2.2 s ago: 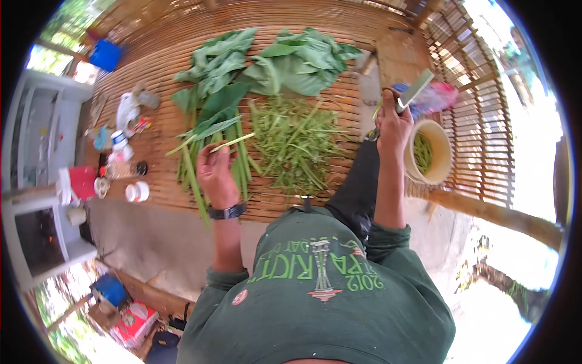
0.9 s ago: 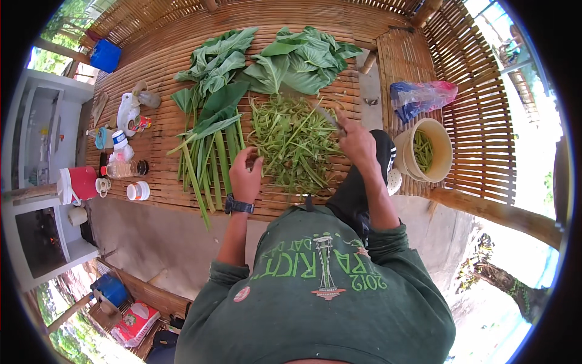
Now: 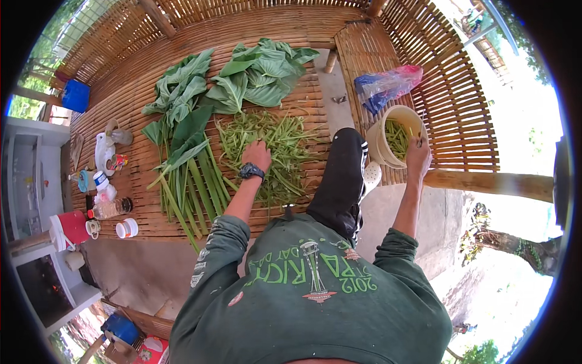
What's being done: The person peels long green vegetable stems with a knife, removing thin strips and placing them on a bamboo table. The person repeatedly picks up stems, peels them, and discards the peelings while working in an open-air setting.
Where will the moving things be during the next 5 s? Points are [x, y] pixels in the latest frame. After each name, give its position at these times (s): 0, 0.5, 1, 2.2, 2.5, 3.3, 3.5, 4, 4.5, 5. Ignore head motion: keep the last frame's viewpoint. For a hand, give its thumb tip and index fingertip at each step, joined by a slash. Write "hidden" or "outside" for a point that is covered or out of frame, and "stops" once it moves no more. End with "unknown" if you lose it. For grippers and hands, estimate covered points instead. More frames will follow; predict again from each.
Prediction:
kitchen knife with dark handle: [420, 139] [321, 140] [269, 159] [248, 183] [249, 182] [281, 140] [306, 128] [295, 137] [229, 191] [219, 189]
long green stem: [266, 138] [216, 140] [206, 149] [210, 157] [228, 163] [192, 173] [127, 177] [103, 198] [181, 167] [176, 172]
left hand: [269, 150]/[263, 145] [209, 133]/[211, 134] [216, 145]/[215, 142] [228, 160]/[231, 151] [236, 162]/[236, 153] [174, 183]/[171, 174] [97, 226]/[94, 218] [98, 219]/[95, 214] [202, 170]/[198, 159] [207, 175]/[204, 164]
right hand: [411, 137]/[417, 134] [314, 144]/[316, 135] [265, 171]/[270, 165] [260, 194]/[252, 172] [260, 189]/[250, 180] [287, 137]/[286, 153] [310, 126]/[309, 138] [297, 143]/[300, 133] [240, 201]/[230, 165] [233, 199]/[220, 178]

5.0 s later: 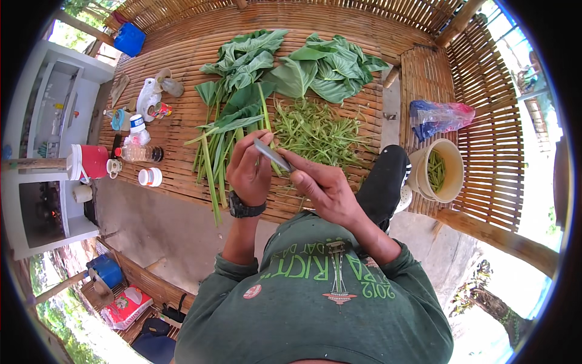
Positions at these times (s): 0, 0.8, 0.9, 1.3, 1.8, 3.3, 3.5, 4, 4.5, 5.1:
kitchen knife with dark handle: [280, 162] [396, 122] [377, 124] [298, 139] [263, 160] [307, 139] [280, 161] [273, 139] [284, 147] [361, 117]
long green stem: [268, 127] [162, 124] [134, 141] [248, 121] [267, 123] [209, 122] [232, 125] [253, 133] [265, 139] [235, 121]
left hand: [267, 146]/[269, 134] [136, 158]/[135, 152] [125, 155]/[121, 149] [236, 135]/[227, 130] [257, 146]/[252, 135] [213, 134]/[204, 128] [241, 134]/[239, 125] [260, 139]/[256, 131] [265, 141]/[259, 131] [155, 154]/[151, 148]
right hand: [293, 177]/[283, 152] [397, 123]/[389, 132] [378, 131]/[374, 134] [307, 152]/[311, 130] [271, 173]/[267, 139] [316, 154]/[318, 131] [286, 175]/[289, 130] [280, 157]/[282, 125] [295, 139]/[274, 151] [369, 114]/[364, 126]

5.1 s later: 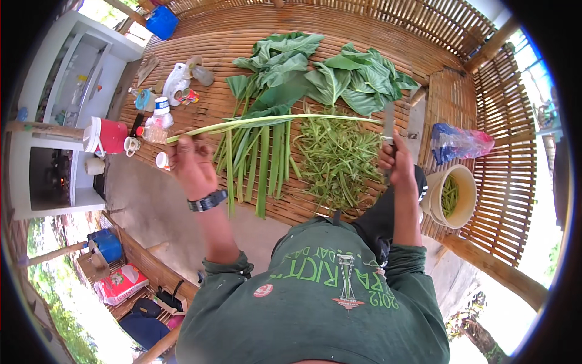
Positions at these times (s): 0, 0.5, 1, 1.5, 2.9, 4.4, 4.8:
kitchen knife with dark handle: [388, 133] [387, 139] [323, 134] [358, 124] [463, 167] [415, 158] [344, 143]
long green stem: [268, 119] [208, 128] [269, 135] [329, 145] [328, 155] [192, 126] [297, 129]
left hand: [182, 139]/[179, 132] [154, 146]/[155, 143] [258, 128]/[251, 125] [315, 161]/[316, 152] [317, 163]/[317, 158] [205, 132]/[200, 126] [280, 140]/[276, 128]
right hand: [396, 132]/[390, 143] [385, 147]/[384, 149] [309, 149]/[313, 143] [335, 133]/[332, 135] [454, 157]/[451, 157] [397, 164]/[396, 164] [347, 149]/[344, 137]

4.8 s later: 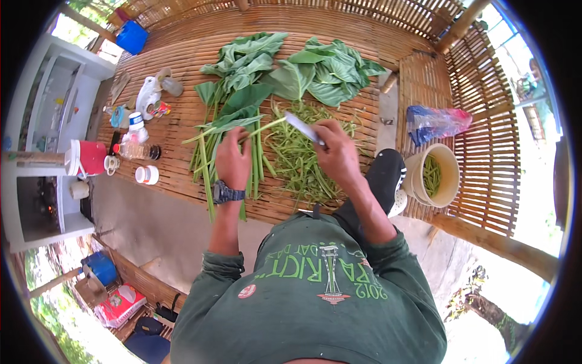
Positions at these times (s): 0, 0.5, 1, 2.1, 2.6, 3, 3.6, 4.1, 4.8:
kitchen knife with dark handle: [310, 135] [304, 135] [402, 110] [309, 147] [339, 165] [306, 135] [305, 129] [370, 129] [332, 144]
long green stem: [264, 127] [276, 141] [268, 145] [292, 135] [199, 125] [269, 136] [281, 147] [281, 148] [301, 152]
left hand: [248, 140]/[242, 129] [257, 150]/[256, 140] [257, 155]/[254, 150] [282, 158]/[285, 156] [204, 138]/[204, 138] [259, 147]/[257, 139] [276, 155]/[273, 149] [277, 155]/[273, 149] [296, 161]/[295, 155]
right hand: [314, 141]/[310, 128] [304, 145]/[306, 136] [389, 101]/[384, 104] [302, 157]/[305, 156] [338, 174]/[341, 172] [312, 142]/[308, 129] [293, 146]/[295, 143] [366, 113]/[358, 113] [323, 150]/[322, 139]

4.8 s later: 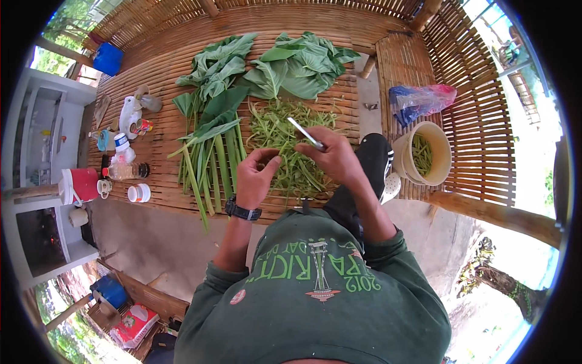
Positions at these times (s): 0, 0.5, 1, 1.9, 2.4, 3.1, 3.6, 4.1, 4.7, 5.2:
kitchen knife with dark handle: [310, 137] [292, 144] [351, 138] [307, 131] [327, 132] [338, 156] [441, 148] [439, 155] [315, 82] [304, 98]
long green stem: [282, 149] [280, 152] [220, 141] [251, 147] [280, 152] hidden hidden hidden hidden hidden
long green stem: hidden hidden hidden hidden hidden hidden hidden [204, 141] [244, 98] [250, 87]
large green taro leaf: [221, 106] [221, 106] [221, 106] [221, 106] [221, 106] [221, 106] [221, 106] [221, 106] [282, 69] [297, 72]
left hand: [277, 159]/[276, 153] [275, 158]/[276, 152] [210, 140]/[210, 137] [256, 149]/[253, 145] [281, 162]/[276, 153] [288, 158]/[286, 153] [218, 156]/[210, 150] [208, 150]/[206, 144] [236, 109]/[233, 105] [241, 96]/[238, 92]
right hand: [301, 145]/[300, 133] [286, 153]/[296, 155] [346, 144]/[348, 142] [290, 139]/[286, 143] [311, 144]/[308, 141] [328, 170]/[327, 173] [427, 145]/[426, 148] [433, 150]/[437, 150] [312, 98]/[312, 90] [303, 107]/[307, 107]

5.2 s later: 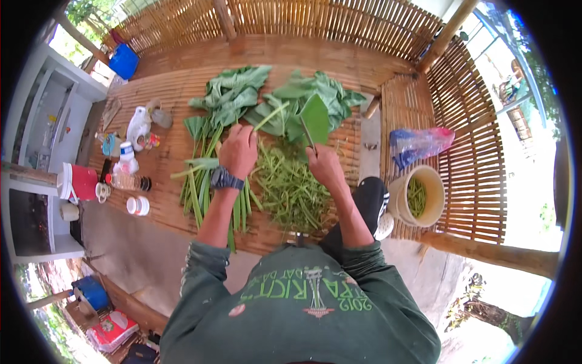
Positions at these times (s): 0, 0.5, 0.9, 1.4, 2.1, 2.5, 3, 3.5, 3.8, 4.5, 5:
kitchen knife with dark handle: [310, 139] [297, 172] [276, 185] [264, 200] [356, 131] [331, 140] [289, 169] [303, 164] [322, 152] [344, 152] [311, 171]
long green stem: [261, 124] [245, 157] [253, 158] [254, 168] [325, 119] [368, 153] [246, 170] [251, 178] [272, 183] [227, 164] [199, 179]
large green taro leaf: [307, 116] [314, 136] stops
left hand: [252, 132]/[249, 127] [233, 143]/[240, 140] [253, 163]/[255, 159] [252, 166]/[256, 163] [263, 204]/[268, 196] [299, 191]/[283, 161] [262, 173]/[264, 155] [264, 174]/[264, 161] [267, 184]/[272, 173] [187, 175]/[184, 165] [192, 183]/[188, 177]
right hand: [309, 149]/[312, 148] [289, 183]/[290, 179] [272, 197]/[275, 183] [277, 211]/[271, 189] [359, 139]/[351, 132] [339, 149]/[328, 141] [302, 177]/[288, 171] [315, 169]/[299, 166] [332, 152]/[324, 165] [351, 150]/[344, 157] [315, 180]/[315, 166]

